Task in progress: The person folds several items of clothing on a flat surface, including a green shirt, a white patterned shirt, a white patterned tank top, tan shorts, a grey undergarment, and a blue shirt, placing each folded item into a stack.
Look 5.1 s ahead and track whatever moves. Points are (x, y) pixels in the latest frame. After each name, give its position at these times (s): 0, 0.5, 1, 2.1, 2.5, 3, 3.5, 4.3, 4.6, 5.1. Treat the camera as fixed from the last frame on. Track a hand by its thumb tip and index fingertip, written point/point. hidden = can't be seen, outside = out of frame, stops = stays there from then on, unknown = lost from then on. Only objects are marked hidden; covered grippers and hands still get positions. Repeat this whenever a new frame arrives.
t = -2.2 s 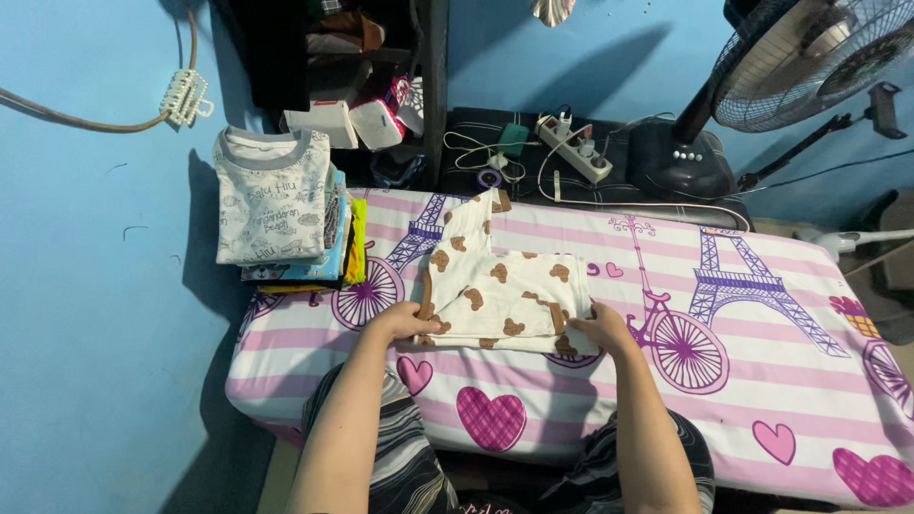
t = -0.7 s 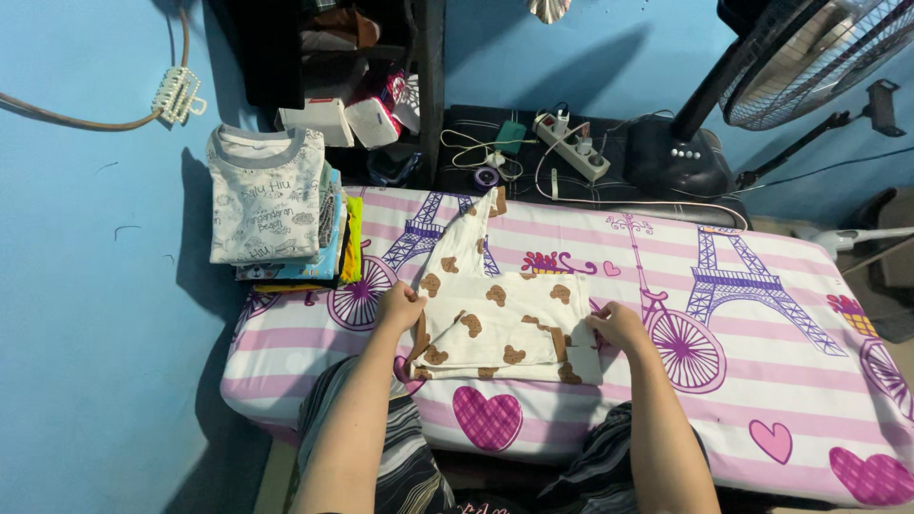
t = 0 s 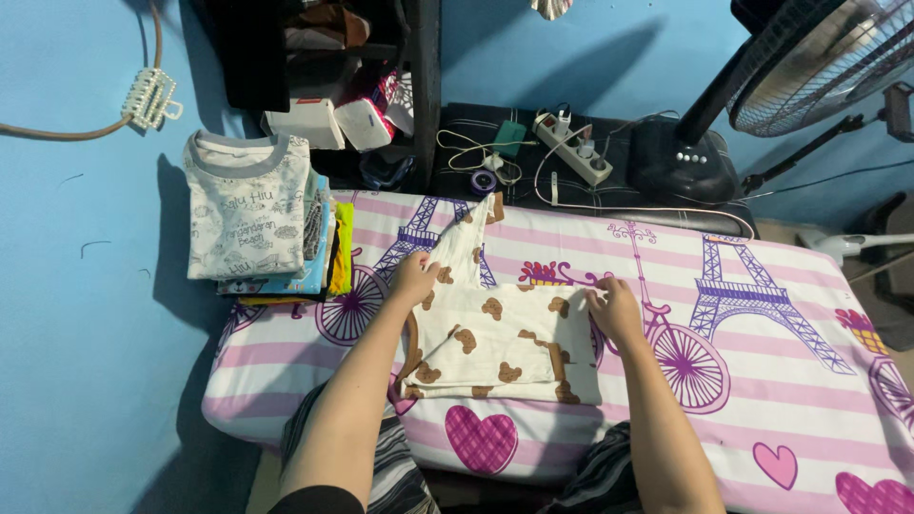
white shirt with brown bear print: (496, 334) (501, 334) (496, 353) (491, 350) (486, 351) (490, 348) (492, 359) (495, 353) (489, 332) (489, 333)
left hand: (438, 264)/(426, 256) (462, 255)/(456, 256) (442, 320)/(442, 313) (429, 328)/(430, 328) (436, 330)/(425, 311) (444, 321)/(446, 313) (444, 323)/(435, 300) (432, 316)/(422, 307) (421, 294)/(408, 273) (510, 350)/(504, 314)
right hand: (588, 291)/(598, 286) (581, 296)/(582, 286) (595, 329)/(586, 321) (465, 264)/(472, 276) (456, 270)/(454, 271) (536, 303)/(570, 268) (548, 336)/(557, 328) (570, 330)/(589, 323) (563, 314)/(579, 307) (565, 312)/(583, 318)

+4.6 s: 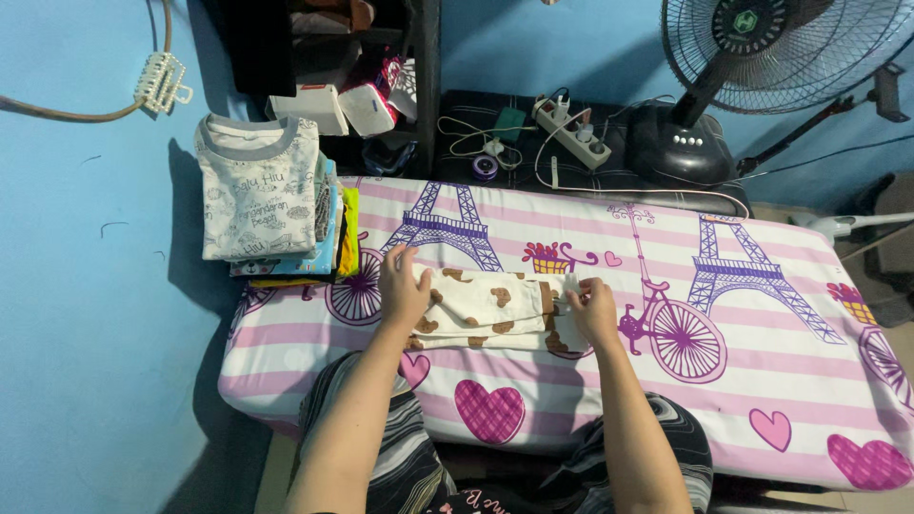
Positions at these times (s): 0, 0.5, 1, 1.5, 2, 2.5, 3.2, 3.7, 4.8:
white shirt with brown bear print: (496, 310) (496, 311) (495, 312) (494, 311) (452, 307) (452, 304) (459, 302) (457, 302) (478, 277)
left hand: (430, 273)/(417, 252) (517, 326)/(511, 292) (517, 326)/(512, 293) (464, 293)/(461, 275) (412, 263)/(449, 271) (431, 286)/(416, 266) (439, 291)/(426, 265) (438, 282)/(439, 287) (448, 282)/(444, 279)
right hand: (567, 292)/(583, 286) (569, 290)/(587, 296) (571, 288)/(593, 290) (570, 288)/(578, 285) (453, 275)/(459, 263) (475, 289)/(470, 274) (486, 290)/(500, 275) (479, 298)/(494, 296) (493, 307)/(486, 287)

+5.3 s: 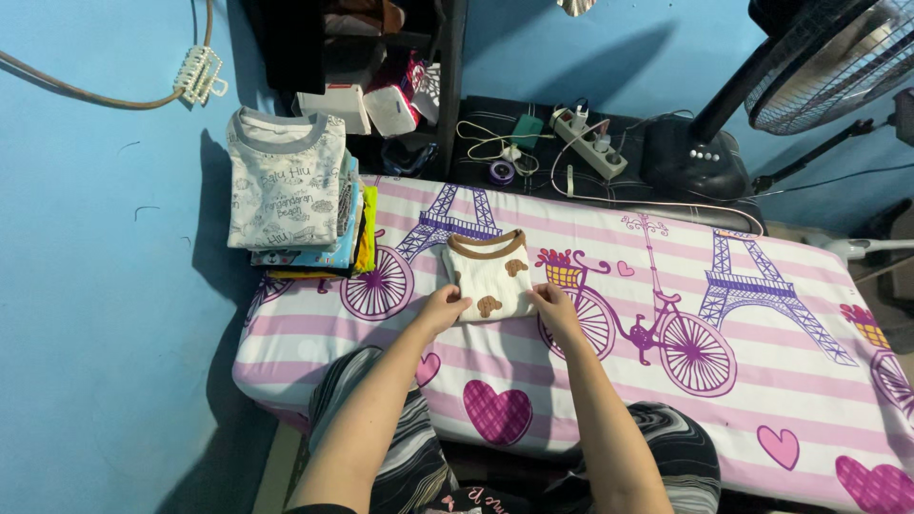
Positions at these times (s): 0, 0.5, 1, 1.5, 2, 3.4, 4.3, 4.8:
white shirt with brown bear print: (490, 277) (490, 284) (490, 287) (487, 287) (488, 286) (290, 336) (319, 328) (319, 328)
left hand: (470, 301)/(467, 301) (464, 308)/(457, 311) (463, 320)/(459, 315) (466, 307)/(448, 303) (473, 300)/(460, 297) (267, 326)/(248, 306) (656, 334)/(660, 322) outside
right hand: (530, 294)/(531, 296) (521, 296)/(526, 299) (520, 300)/(527, 300) (517, 300)/(533, 293) (514, 300)/(530, 301) (347, 324)/(336, 314) (693, 360)/(685, 349) outside

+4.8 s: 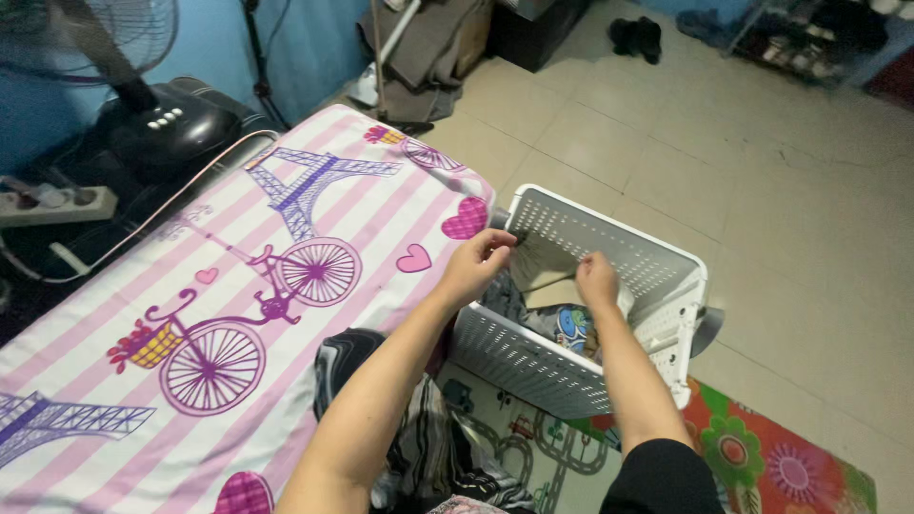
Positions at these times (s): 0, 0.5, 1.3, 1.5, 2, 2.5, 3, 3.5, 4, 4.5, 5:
tan shorts: (550, 274) (525, 280) (554, 261) (561, 255) (273, 278) (155, 417) (160, 411) (149, 405) (142, 410) (139, 409) (132, 411)
left hand: (506, 252)/(511, 242) (493, 316)/(494, 306) (515, 298)/(496, 234) (513, 291)/(503, 233) (204, 293)/(227, 287) (94, 495)/(31, 510) (95, 495)/(74, 471) outside/(94, 478) outside/(75, 486) (96, 499)/(81, 487) (100, 500)/(87, 476)
right hand: (577, 261)/(580, 258) (523, 310)/(524, 298) (616, 217)/(596, 218) (625, 173)/(598, 189) (291, 157)/(287, 158) (221, 366)/(220, 349) (226, 364)/(214, 334) (216, 349)/(213, 353) (235, 357)/(207, 358) (227, 357)/(209, 355) (212, 361)/(202, 355)

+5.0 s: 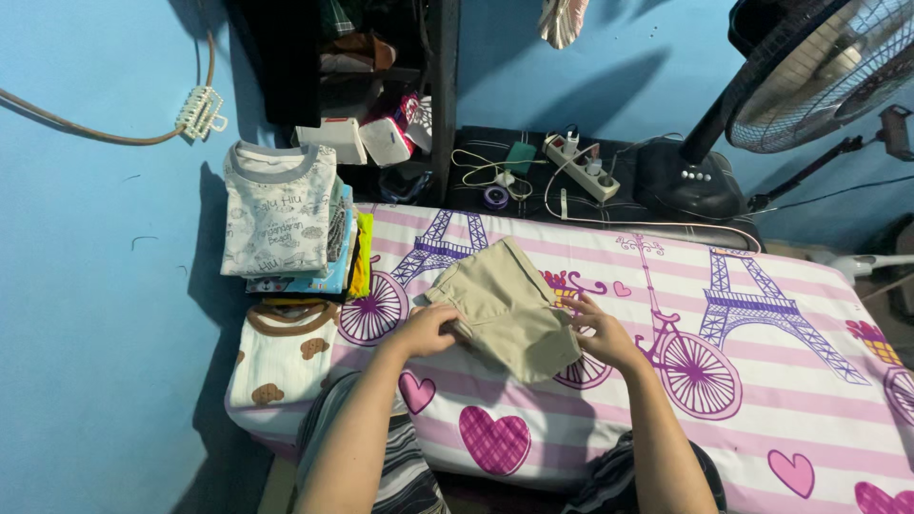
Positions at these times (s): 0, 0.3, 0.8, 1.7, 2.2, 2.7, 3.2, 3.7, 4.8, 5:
tan shorts: (503, 311) (494, 305) (490, 289) (494, 307) (509, 317) (511, 316) (511, 316) (515, 311) (514, 346) (513, 346)
left hand: (454, 338)/(462, 320) (445, 315)/(435, 301) (437, 307)/(425, 304) (451, 319)/(437, 308) (482, 336)/(470, 343) (482, 340)/(467, 325) (481, 334)/(491, 320) (480, 316)/(488, 321) (492, 343)/(485, 341) (490, 347)/(483, 341)
right hand: (565, 338)/(562, 327) (559, 321)/(563, 319) (554, 292)/(559, 277) (549, 308)/(555, 303) (546, 310)/(548, 292) (519, 338)/(511, 319) (540, 362)/(515, 338) (521, 372)/(510, 327) (534, 335)/(540, 327) (531, 333)/(542, 318)

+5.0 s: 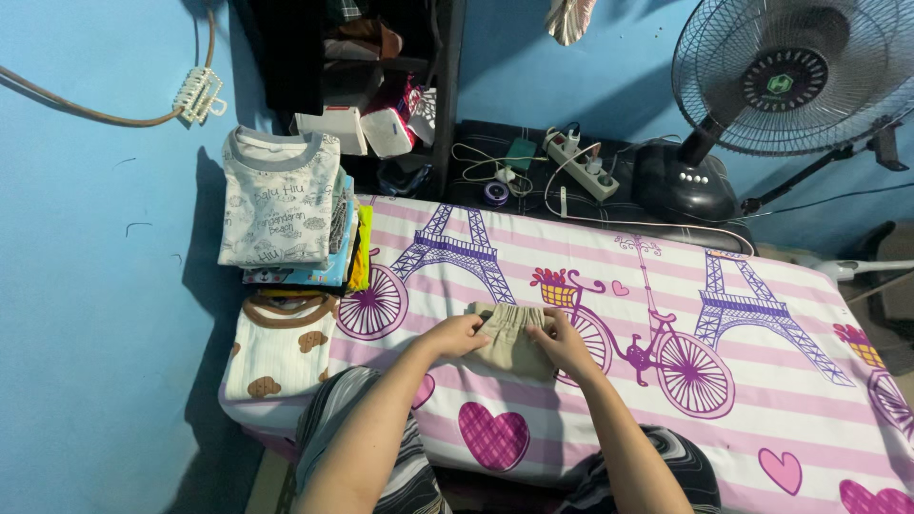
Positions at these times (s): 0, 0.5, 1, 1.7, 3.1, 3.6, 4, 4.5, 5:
tan shorts: (511, 341) (510, 339) (512, 342) (518, 353) (486, 306) (486, 308) (372, 302) (296, 341) (284, 333)
left hand: (489, 341)/(481, 336) (491, 340)/(476, 328) (490, 350)/(471, 331) (495, 353)/(499, 328) (459, 326)/(462, 295) (475, 321)/(457, 288) (359, 284)/(363, 277) (276, 331)/(255, 307) (379, 299)/(380, 295)
right hand: (530, 329)/(541, 315) (529, 327)/(546, 300) (525, 332)/(542, 306) (536, 345)/(535, 303) (508, 303)/(521, 303) (508, 304)/(518, 302) (412, 301)/(418, 288) (320, 330)/(331, 315) (405, 316)/(408, 311)

